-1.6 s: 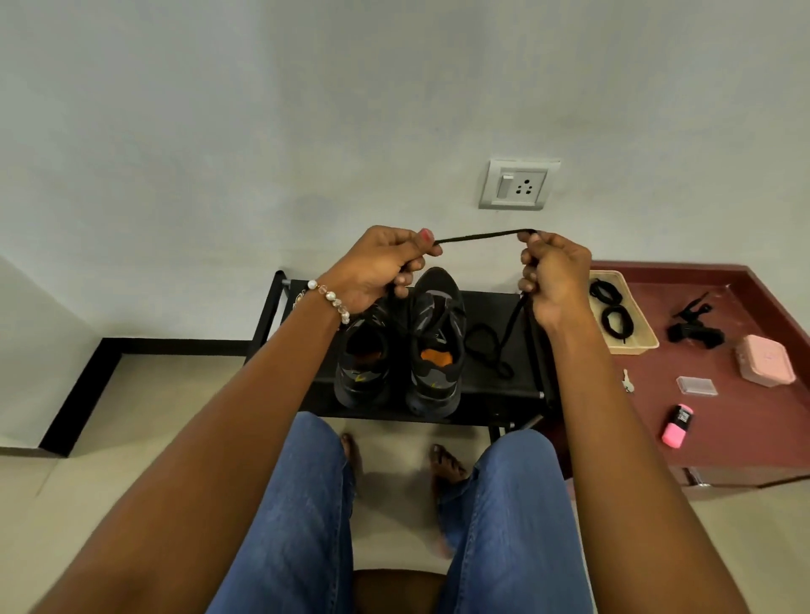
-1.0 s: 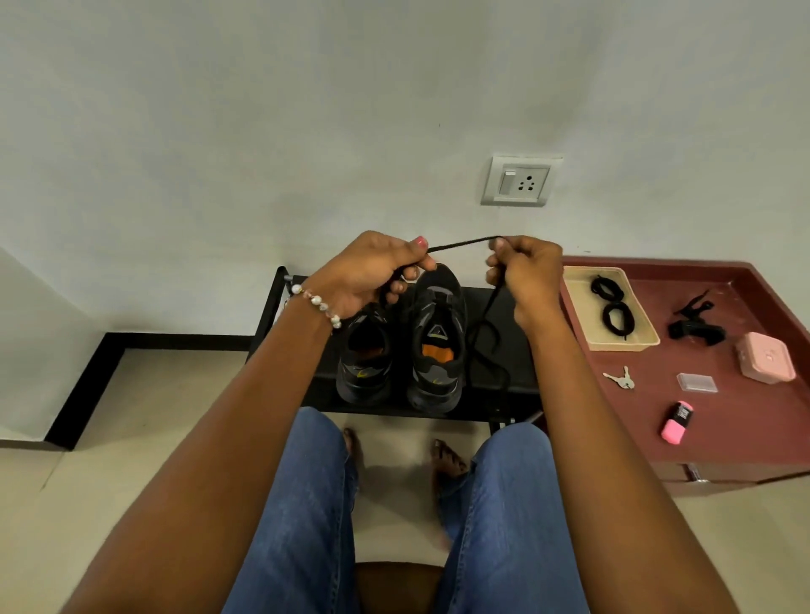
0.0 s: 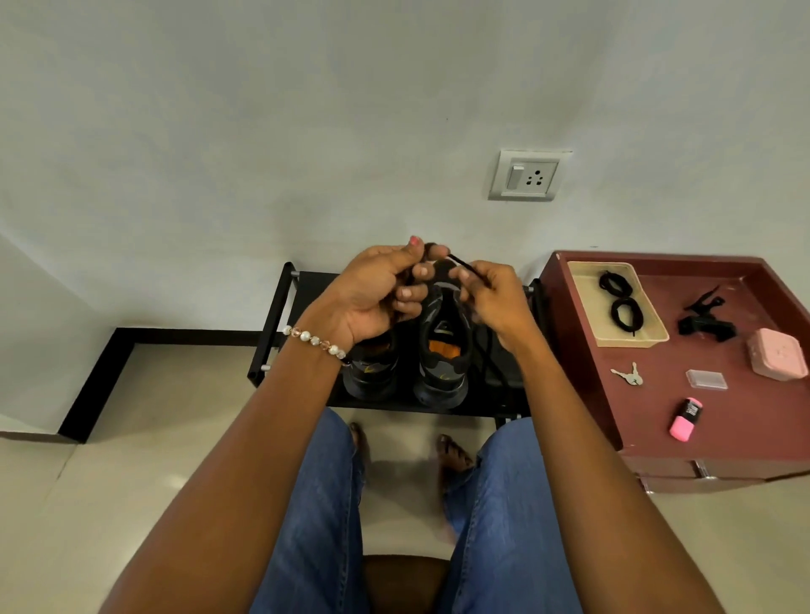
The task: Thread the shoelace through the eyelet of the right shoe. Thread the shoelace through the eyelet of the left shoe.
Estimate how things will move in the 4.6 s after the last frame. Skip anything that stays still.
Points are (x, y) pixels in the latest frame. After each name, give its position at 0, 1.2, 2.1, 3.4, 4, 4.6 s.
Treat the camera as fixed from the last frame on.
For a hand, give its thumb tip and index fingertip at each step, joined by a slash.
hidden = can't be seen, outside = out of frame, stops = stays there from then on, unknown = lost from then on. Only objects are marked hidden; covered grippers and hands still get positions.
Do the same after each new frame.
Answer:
black shoelace: (456, 261) (412, 272) (421, 266) (416, 274) (432, 292) (545, 285)
left hand: (423, 240)/(445, 257) (398, 242)/(424, 238) (403, 245)/(439, 260) (385, 246)/(432, 261) (403, 272)/(450, 284) (524, 287)/(535, 290)
right hand: (461, 273)/(448, 280) (437, 306)/(432, 325) (452, 273)/(449, 290) (443, 307)/(433, 306) (440, 290)/(443, 285) (537, 297)/(534, 307)

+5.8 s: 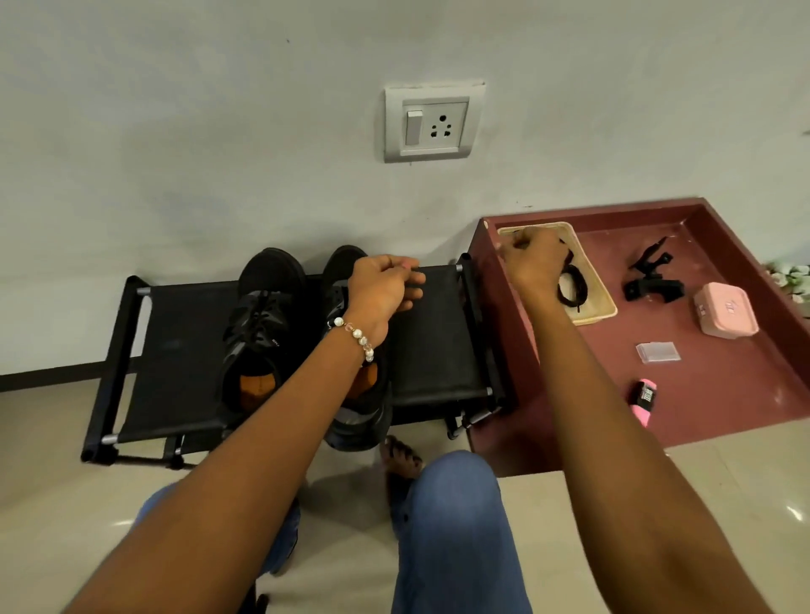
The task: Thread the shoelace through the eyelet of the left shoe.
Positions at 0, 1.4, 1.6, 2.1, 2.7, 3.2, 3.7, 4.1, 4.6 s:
black shoelace: (257, 323) (254, 321) (259, 317) (316, 255) (258, 321) (256, 318) (263, 317) (274, 282) (231, 308)
left hand: (403, 267)/(415, 266) (235, 330)/(245, 319) (242, 338)/(246, 315) (259, 353)/(250, 316) (241, 324)/(247, 331) (236, 327)/(224, 307) (239, 328)/(245, 320) (241, 330)/(239, 314) (188, 306)/(182, 281)
right hand: (503, 244)/(503, 252) (235, 332)/(243, 321) (249, 323)/(245, 321) (317, 222)/(312, 224) (244, 360)/(253, 344) (242, 346)/(249, 323) (251, 332)/(251, 335) (284, 264)/(276, 265) (230, 346)/(257, 333)

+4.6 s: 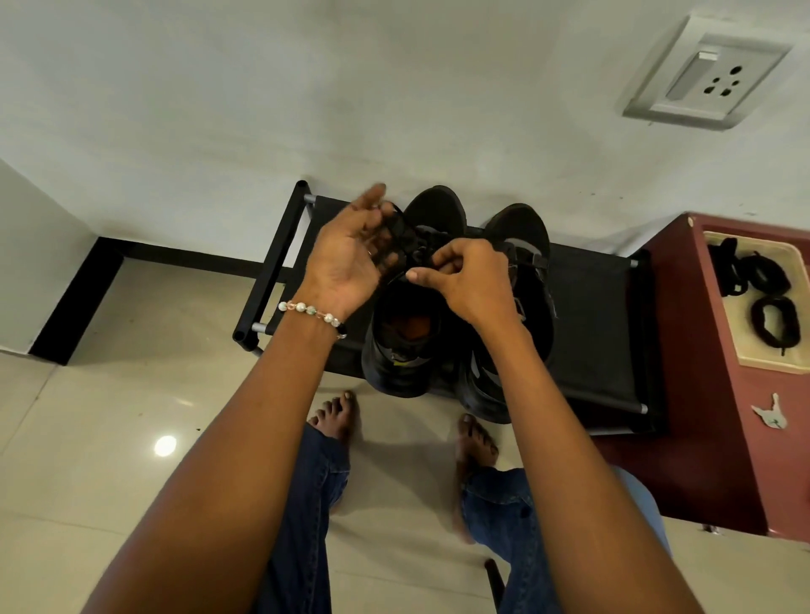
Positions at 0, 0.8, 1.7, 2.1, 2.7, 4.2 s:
black shoelace: (405, 234) (434, 250) (437, 253) (399, 238) (431, 256) (434, 256)
left hand: (383, 218)/(385, 189) (423, 281)/(419, 250) (426, 259)/(427, 246) (373, 222)/(379, 221) (425, 266)/(418, 261) (422, 266)/(425, 243)
right hand: (406, 271)/(430, 267) (448, 255)/(465, 249) (442, 280)/(446, 289) (448, 280)/(451, 291) (441, 274)/(450, 273) (427, 280)/(445, 275)

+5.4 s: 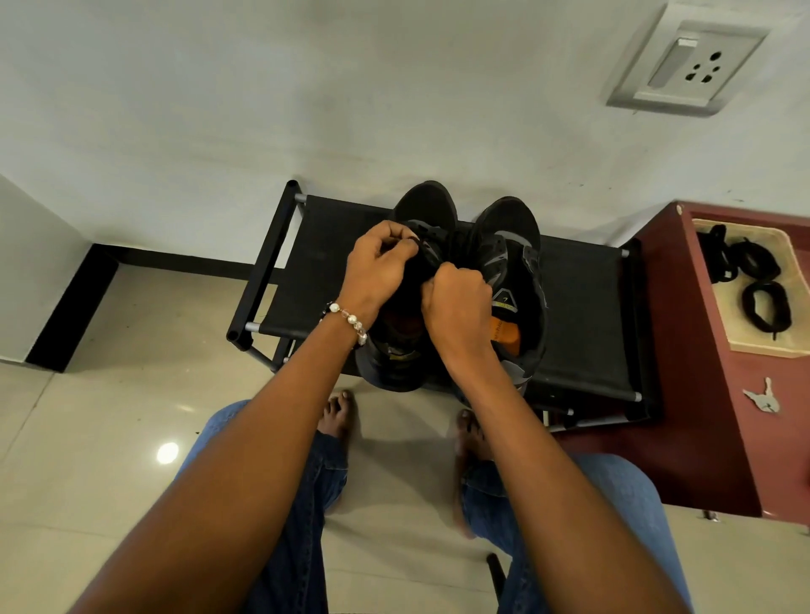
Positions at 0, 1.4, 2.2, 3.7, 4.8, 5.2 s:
black shoelace: (421, 243) (425, 244) (405, 247) (431, 228) (412, 246) (485, 210)
left hand: (410, 247)/(420, 246) (417, 272)/(418, 253) (404, 293)/(382, 265) (385, 275)/(372, 267) (390, 277)/(374, 251) (388, 279)/(375, 256)
right hand: (439, 270)/(443, 279) (439, 273)/(442, 279) (421, 256)/(417, 242) (462, 204)/(458, 222) (417, 242)/(423, 248) (518, 158)/(507, 168)

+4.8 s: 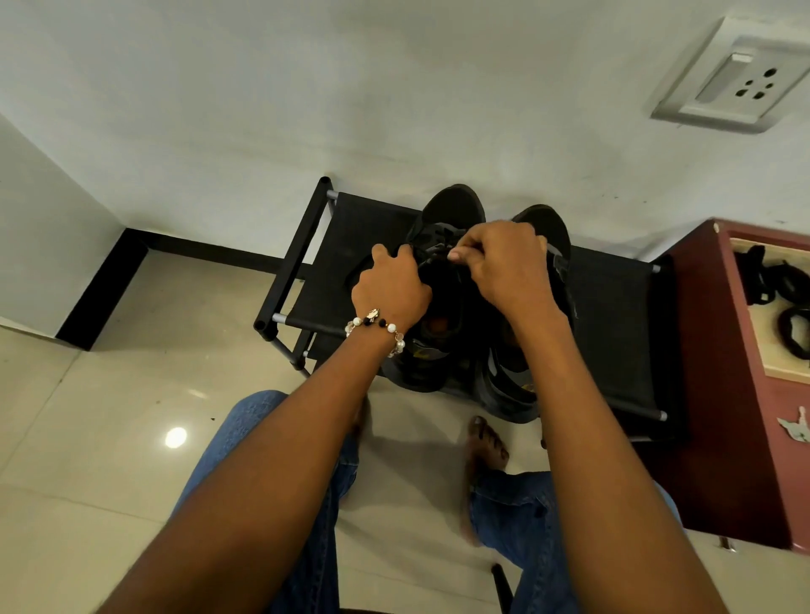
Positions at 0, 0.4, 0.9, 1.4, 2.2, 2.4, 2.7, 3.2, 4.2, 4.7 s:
black shoelace: (444, 248) (524, 217) (477, 231) (455, 242) (453, 249) (449, 248) (435, 242) (449, 245) (453, 244) (399, 252)
left hand: (418, 278)/(404, 251) (416, 280)/(404, 256) (416, 280)/(404, 248) (434, 237)/(416, 213) (448, 254)/(447, 245) (445, 241)/(446, 237) (427, 240)/(434, 237) (452, 251)/(450, 236) (453, 242)/(449, 239) (384, 179)/(385, 183)
right hand: (450, 245)/(454, 251) (561, 166)/(550, 175) (491, 207)/(477, 221) (468, 240)/(477, 241) (467, 275)/(470, 279) stops

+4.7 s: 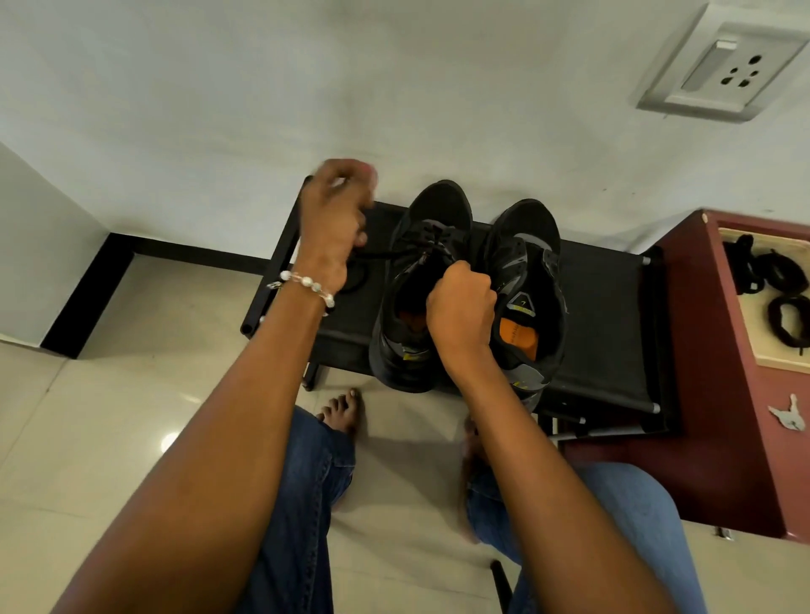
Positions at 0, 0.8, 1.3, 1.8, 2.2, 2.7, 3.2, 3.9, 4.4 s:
black shoelace: (386, 251) (353, 200) (412, 241) (423, 243) (437, 240) (423, 246) (429, 239) (461, 230) (437, 230)
left hand: (368, 176)/(369, 180) (340, 171)/(347, 175) (397, 239)/(399, 229) (411, 262)/(392, 279) (409, 260)/(391, 279) (406, 264)/(394, 278) stops
right hand: (453, 276)/(457, 276) (451, 276)/(458, 275) (441, 262)/(440, 235) (432, 248)/(438, 253) (456, 227)/(471, 208) (431, 246)/(427, 249) (436, 231)/(440, 209) (496, 175)/(492, 174) (450, 217)/(438, 217)

